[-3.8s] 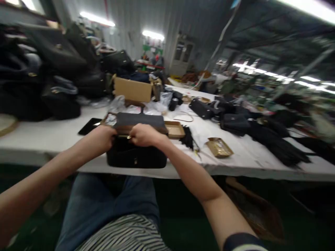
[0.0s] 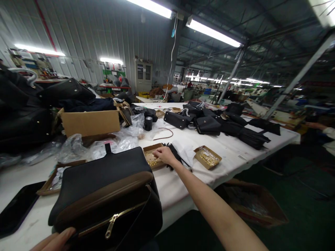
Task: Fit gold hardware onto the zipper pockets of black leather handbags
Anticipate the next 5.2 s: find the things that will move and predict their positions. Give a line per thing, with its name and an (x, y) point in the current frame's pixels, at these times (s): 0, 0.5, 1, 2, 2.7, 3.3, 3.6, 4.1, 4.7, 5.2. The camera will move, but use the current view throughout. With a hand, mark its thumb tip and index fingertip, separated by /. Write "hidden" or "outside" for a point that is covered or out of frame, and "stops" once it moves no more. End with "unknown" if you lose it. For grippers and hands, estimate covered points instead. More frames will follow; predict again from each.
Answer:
black leather flap handbag: hidden hidden (105, 215) (96, 223) (95, 227) (99, 220) (91, 226) (87, 229) (84, 229) (86, 225)
small gold hardware piece: hidden (153, 147) hidden hidden hidden hidden hidden hidden outside outside
right hand: (154, 152)/(155, 157) (151, 145)/(153, 147) (91, 232)/(77, 245) outside outside outside outside outside outside outside

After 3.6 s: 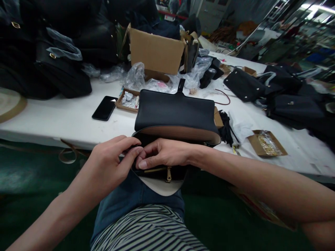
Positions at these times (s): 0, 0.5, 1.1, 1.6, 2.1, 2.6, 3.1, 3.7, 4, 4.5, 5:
small gold hardware piece: hidden hidden (147, 151) (148, 142) (150, 141) (148, 142) (148, 145) hidden hidden hidden (143, 153)
left hand: (141, 149)/(144, 148) (139, 148)/(143, 147) (138, 149)/(146, 144) (151, 146)/(153, 146) (151, 143)/(152, 145) (150, 143)/(149, 146) (149, 147)/(149, 150) (142, 156)/(135, 126) (141, 156)/(142, 159) (137, 148)/(138, 161) (141, 150)/(143, 161)
right hand: (138, 172)/(141, 170) (144, 173)/(144, 173) (150, 150)/(149, 150) (148, 145)/(148, 143) (151, 145)/(151, 142) (148, 146)/(150, 143) (149, 150)/(146, 145) (153, 152)/(149, 156) (149, 156)/(145, 159) (151, 166)/(145, 169) (149, 153)/(143, 153)

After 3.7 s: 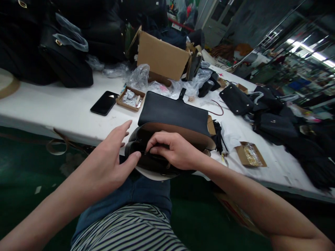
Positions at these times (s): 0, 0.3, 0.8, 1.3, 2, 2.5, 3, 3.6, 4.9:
black leather flap handbag: (171, 136) (170, 136) (170, 136) (171, 136) (167, 135) (166, 133) (167, 133) (163, 138) (161, 144)
left hand: (142, 153)/(138, 123) (142, 153)/(141, 156) (138, 145)/(136, 158) (142, 147)/(142, 158) (136, 149)/(146, 150) (137, 149)/(143, 149) (138, 148)/(144, 148) (139, 155)/(142, 159) (141, 151)/(143, 156)
right hand: (152, 151)/(148, 154) (148, 154)/(144, 156) (150, 163)/(143, 166) (149, 151)/(144, 150) (145, 150)/(143, 148) (144, 146)/(142, 147) (145, 147)/(142, 149) (144, 150)/(147, 149) (147, 154)/(142, 151)

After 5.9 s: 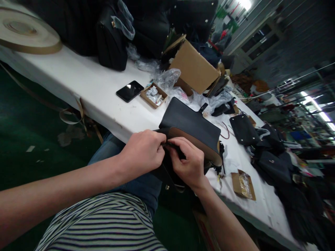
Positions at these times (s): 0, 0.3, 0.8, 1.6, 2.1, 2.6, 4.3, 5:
black leather flap handbag: (183, 142) (185, 142) (192, 141) (191, 139) (192, 140) (189, 140) (186, 141) (184, 140)
left hand: (160, 147)/(159, 153) (160, 145)/(161, 151) (165, 139)/(163, 146) (176, 125)/(172, 127) (175, 125)/(185, 121) (173, 125)/(175, 127) unknown
right hand: (172, 148)/(167, 145) (172, 146)/(167, 144) (175, 142)/(169, 139) (176, 130)/(172, 128) (178, 132)/(175, 127) (177, 132)/(186, 124) (178, 128)/(176, 125) (180, 131)/(173, 134)

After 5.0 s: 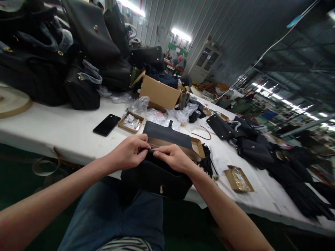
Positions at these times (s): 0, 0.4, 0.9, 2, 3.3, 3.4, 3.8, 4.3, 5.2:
right hand: (153, 154)/(149, 157) (152, 154)/(150, 156) (152, 153)/(153, 159) (153, 155)/(152, 154) (154, 155)/(150, 153) (154, 156)/(151, 154) (153, 158)/(150, 156) (151, 161)/(152, 151) (152, 158)/(149, 149)

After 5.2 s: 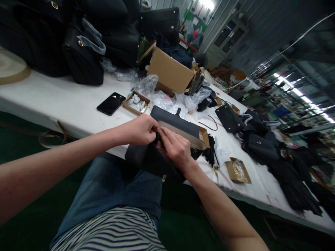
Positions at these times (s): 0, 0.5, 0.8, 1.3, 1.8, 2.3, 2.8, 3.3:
right hand: (158, 141)/(155, 132) (160, 139)/(159, 134) (162, 135)/(159, 132) (163, 137)/(160, 136) (162, 136)/(159, 134) (160, 134)/(157, 138) stops

